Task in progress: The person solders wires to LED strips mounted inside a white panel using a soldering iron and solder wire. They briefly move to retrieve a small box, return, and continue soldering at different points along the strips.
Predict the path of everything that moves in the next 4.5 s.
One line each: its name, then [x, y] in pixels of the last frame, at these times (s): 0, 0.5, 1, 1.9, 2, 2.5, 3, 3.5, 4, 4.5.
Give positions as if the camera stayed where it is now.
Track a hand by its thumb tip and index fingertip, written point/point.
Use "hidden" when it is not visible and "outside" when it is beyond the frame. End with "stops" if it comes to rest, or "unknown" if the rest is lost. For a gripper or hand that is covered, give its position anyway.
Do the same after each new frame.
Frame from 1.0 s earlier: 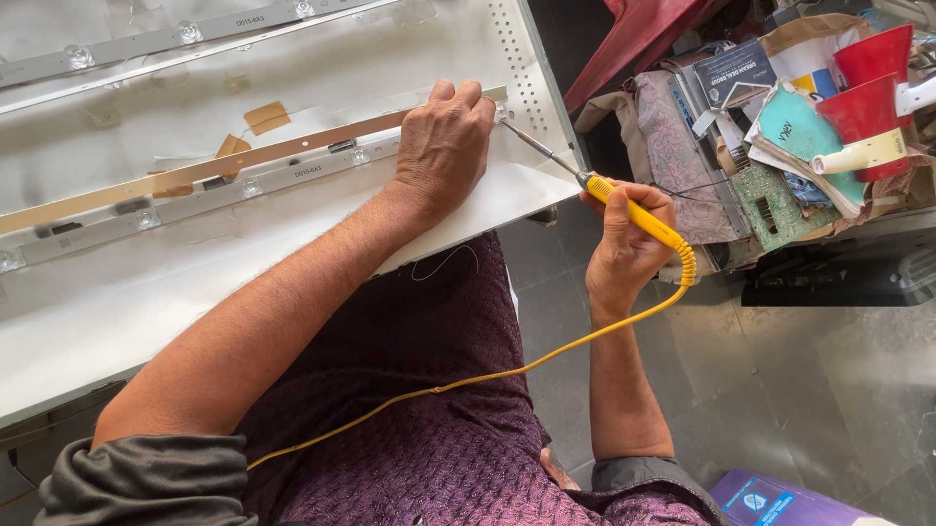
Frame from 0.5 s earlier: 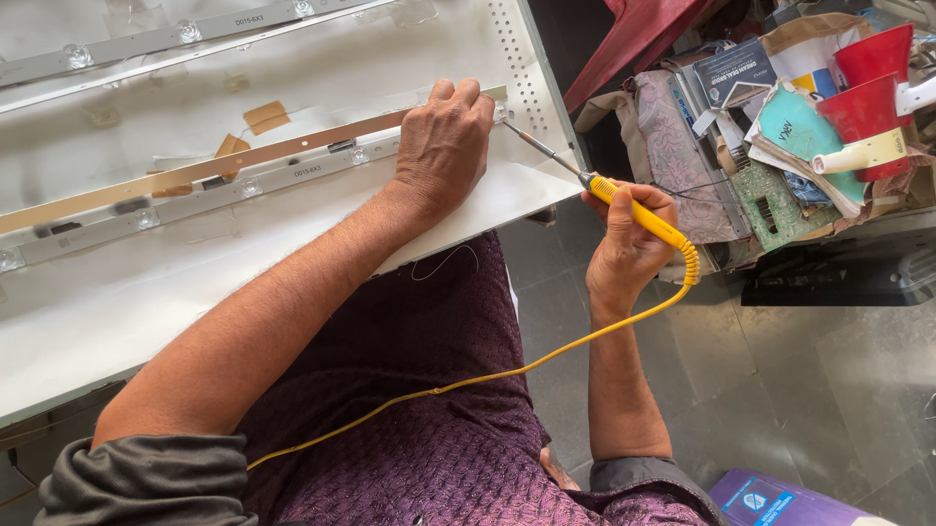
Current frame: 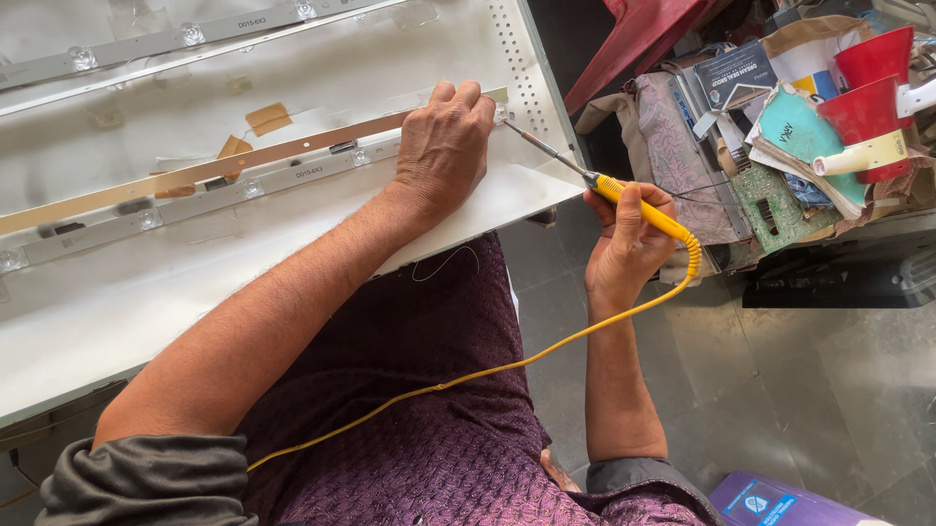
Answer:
yellow soldering iron: [608, 188] [614, 188] [628, 226] [576, 290] [575, 291] [573, 292] stops
long LED strip with tan backing: [200, 171] [201, 170] [196, 190] stops
left hand: [478, 123]/[477, 123] [477, 123]/[476, 123] [492, 145]/[480, 150] [446, 286]/[437, 288] [445, 289]/[435, 291] [446, 287]/[438, 291] [446, 288]/[435, 291] [448, 292]/[443, 284] [450, 293]/[445, 290] [450, 295]/[444, 292]
right hand: [632, 190]/[631, 189] [650, 188]/[636, 185] [669, 227]/[648, 226] [612, 277]/[598, 284] [611, 278]/[598, 283] [607, 280]/[594, 284] [606, 281]/[594, 287] stops

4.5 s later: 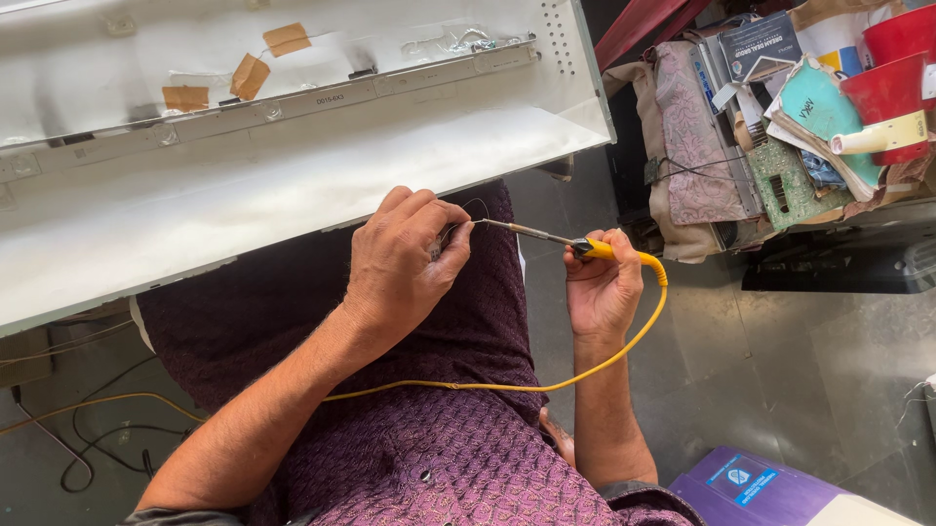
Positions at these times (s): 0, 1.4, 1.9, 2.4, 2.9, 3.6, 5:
yellow soldering iron: [588, 247] [583, 248] [598, 243] [593, 232] [457, 207] outside outside
short thin wire: [468, 224] [462, 226] [452, 236] [423, 259] [424, 282] hidden hidden
left hand: [468, 231]/[462, 227] [464, 233]/[457, 230] [446, 241]/[443, 240] [414, 249]/[420, 262] [422, 279]/[425, 252] outside outside
right hand: [622, 236]/[609, 244] [617, 236]/[605, 242] [640, 229]/[618, 239] [641, 234]/[612, 230] [456, 263]/[471, 210] outside outside

